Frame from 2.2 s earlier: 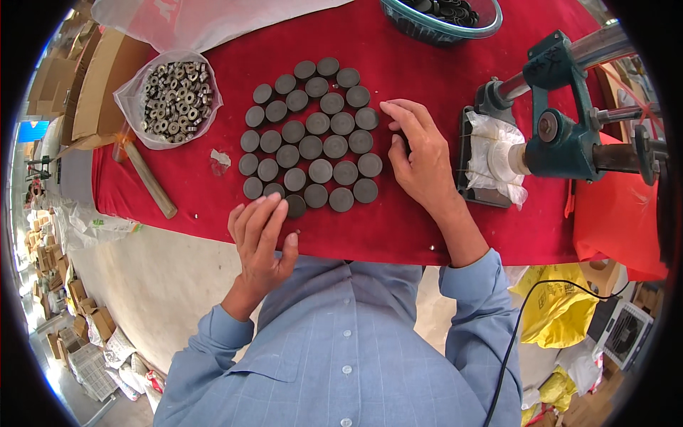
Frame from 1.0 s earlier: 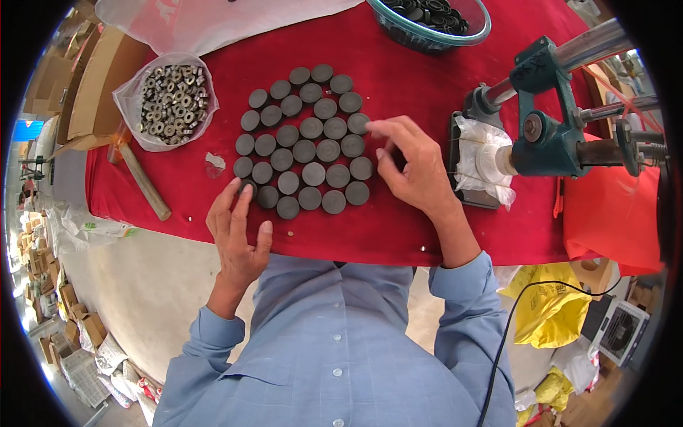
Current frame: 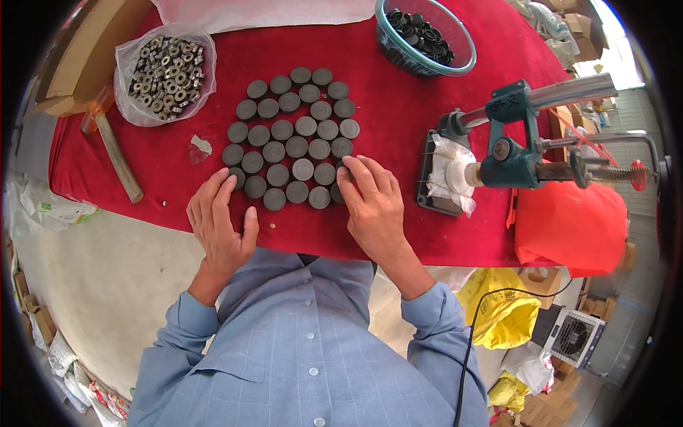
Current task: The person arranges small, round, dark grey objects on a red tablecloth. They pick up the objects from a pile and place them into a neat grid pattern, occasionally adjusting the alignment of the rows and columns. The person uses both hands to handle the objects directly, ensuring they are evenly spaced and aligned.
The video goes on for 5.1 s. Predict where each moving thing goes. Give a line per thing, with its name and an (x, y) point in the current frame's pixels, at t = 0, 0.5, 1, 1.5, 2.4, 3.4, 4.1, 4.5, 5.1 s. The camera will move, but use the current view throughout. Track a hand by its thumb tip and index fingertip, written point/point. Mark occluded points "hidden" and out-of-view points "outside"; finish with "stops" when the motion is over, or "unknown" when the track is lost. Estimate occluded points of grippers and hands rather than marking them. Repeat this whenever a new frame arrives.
left hand: (248, 209)/(231, 177) (250, 211)/(231, 176) (269, 219)/(231, 169) (269, 216)/(235, 165) (268, 210)/(237, 171) stops
right hand: (351, 190)/(342, 172) (342, 204)/(360, 164) (320, 217)/(359, 163) (328, 188)/(333, 150) (314, 169)/(300, 143) (363, 104)/(362, 76) (321, 85)/(303, 57) (373, 85)/(361, 59) (333, 209)/(357, 155)

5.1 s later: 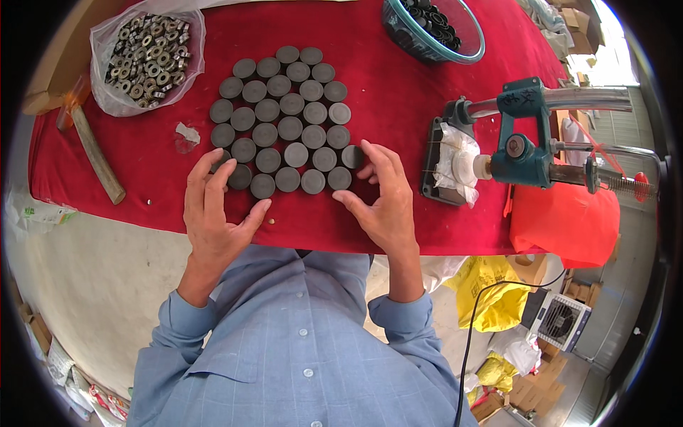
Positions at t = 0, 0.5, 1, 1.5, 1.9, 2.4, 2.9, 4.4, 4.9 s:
left hand: (258, 199)/(232, 159) (256, 198)/(233, 159) (257, 197)/(232, 160) (257, 198)/(232, 162) (286, 203)/(287, 162) (280, 200)/(286, 163) (253, 180)/(252, 138) (269, 195)/(233, 125) (270, 173)/(223, 107)
right hand: (334, 199)/(361, 142) (322, 190)/(349, 138) (352, 190)/(367, 151) (358, 188)/(347, 151) (358, 186)/(359, 153) (352, 188)/(356, 157) (353, 186)/(357, 156) (337, 191)/(361, 152) (316, 170)/(351, 123)

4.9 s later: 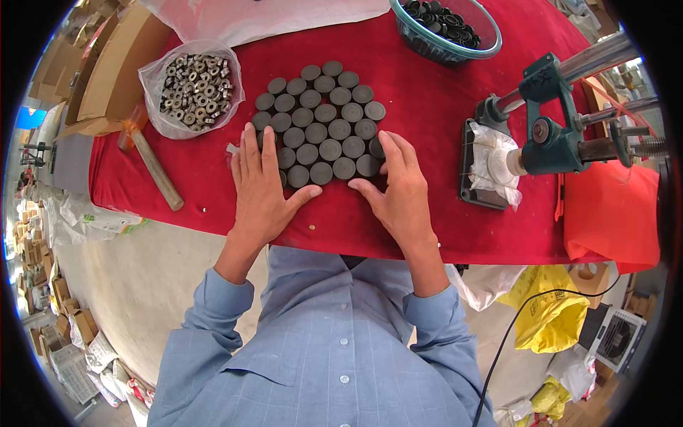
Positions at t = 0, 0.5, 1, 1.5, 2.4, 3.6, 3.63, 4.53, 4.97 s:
left hand: (314, 185)/(265, 129) (334, 152)/(326, 114) (323, 145)/(327, 116) (273, 182)/(272, 151) (269, 183)/(263, 148) (274, 172)/(254, 122) (278, 176)/(253, 123) (301, 194)/(253, 126) (289, 196)/(255, 150)
right hand: (356, 181)/(383, 134) (397, 189)/(408, 157) (398, 187)/(409, 156) (398, 188)/(406, 160) (405, 188)/(407, 160) (398, 189)/(406, 160) (397, 189)/(407, 159) (361, 179)/(382, 136) (363, 177)/(384, 136)

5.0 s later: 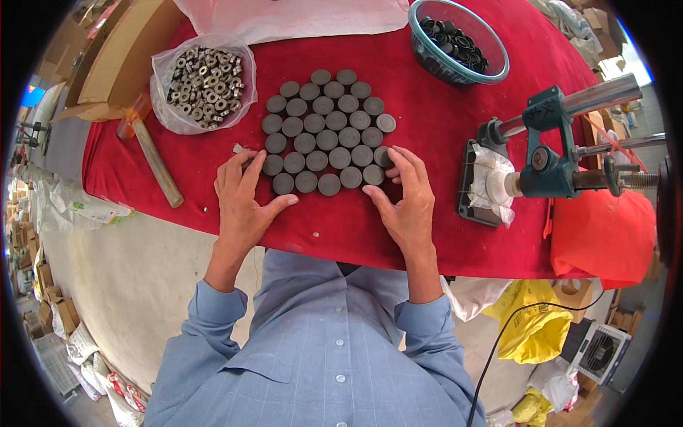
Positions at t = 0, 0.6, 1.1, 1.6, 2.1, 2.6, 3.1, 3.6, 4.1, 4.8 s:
left hand: (292, 201)/(262, 152) (289, 199)/(260, 147) (285, 156)/(268, 110) (286, 147)/(275, 109) (313, 139)/(306, 96) (321, 126)/(312, 98) (314, 119)/(311, 91) (282, 182)/(257, 150) (293, 177)/(279, 157) (288, 200)/(279, 176)
right hand: (367, 188)/(391, 150) (368, 187)/(392, 149) (368, 185)/(392, 150) (370, 186)/(392, 152) (373, 181)/(391, 151) (371, 184)/(389, 155) (375, 176)/(389, 149) (385, 158)/(395, 136) (392, 149)/(399, 128) (375, 155)/(384, 132)

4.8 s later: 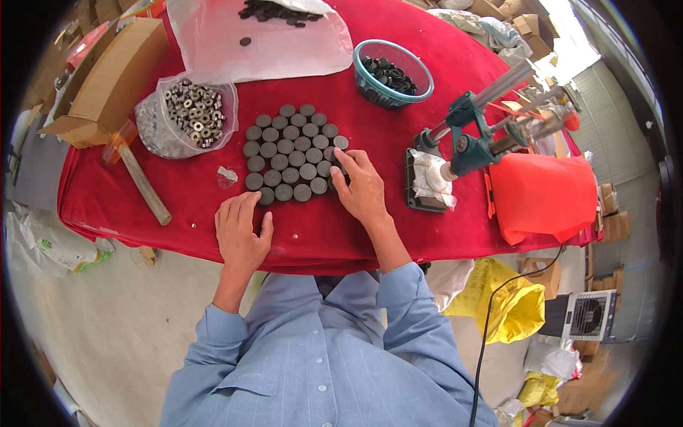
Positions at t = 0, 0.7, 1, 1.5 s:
right hand: (334, 170)/(338, 151) (327, 159)/(329, 141) (324, 161)/(326, 145) (353, 191)/(354, 172)

